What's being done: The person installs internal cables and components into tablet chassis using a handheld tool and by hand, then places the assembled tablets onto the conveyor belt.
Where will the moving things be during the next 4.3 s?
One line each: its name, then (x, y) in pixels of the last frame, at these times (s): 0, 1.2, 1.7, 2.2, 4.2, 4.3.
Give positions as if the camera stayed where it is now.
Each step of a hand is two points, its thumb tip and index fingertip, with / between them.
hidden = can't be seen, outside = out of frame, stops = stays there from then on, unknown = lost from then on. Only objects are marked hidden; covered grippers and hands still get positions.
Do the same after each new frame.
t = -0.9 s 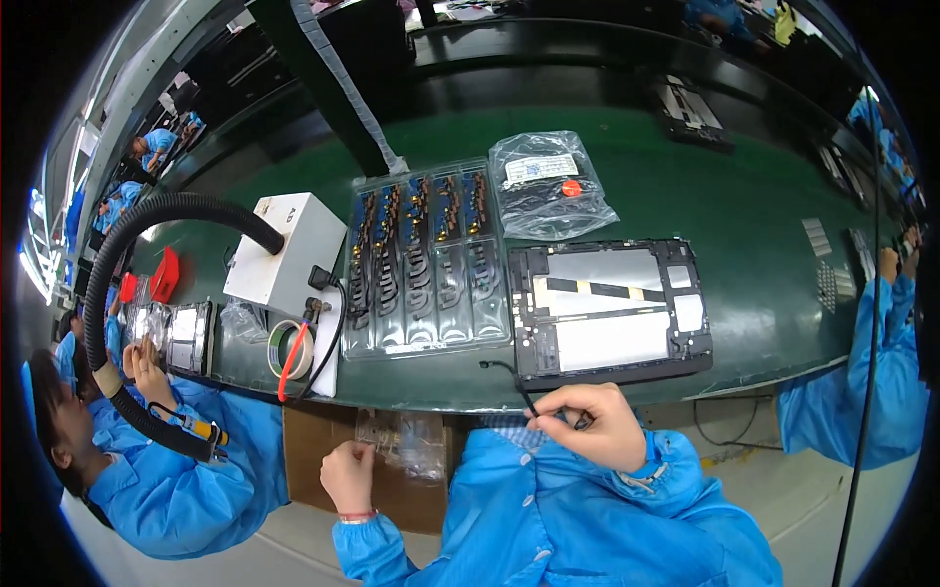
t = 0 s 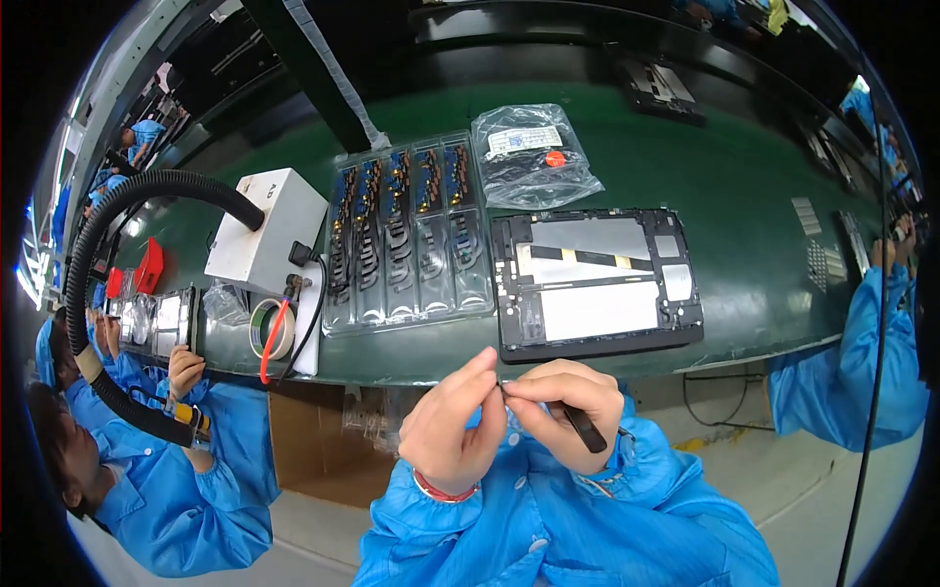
black stick tool: (580, 424) (699, 394) (629, 224) (622, 256) (671, 224) (672, 224)
thin black flex cable: (502, 386) (614, 381) (602, 215) (594, 218) (637, 213) (639, 213)
left hand: (491, 381)/(488, 365) (426, 283)/(422, 255) (580, 219)/(583, 174) (581, 228)/(580, 175) (590, 247)/(599, 243) (591, 247)/(600, 244)
right hand: (504, 406)/(505, 385) (633, 361)/(636, 353) (626, 209)/(616, 198) (609, 229)/(606, 219) (672, 229)/(671, 212) (672, 228)/(671, 212)

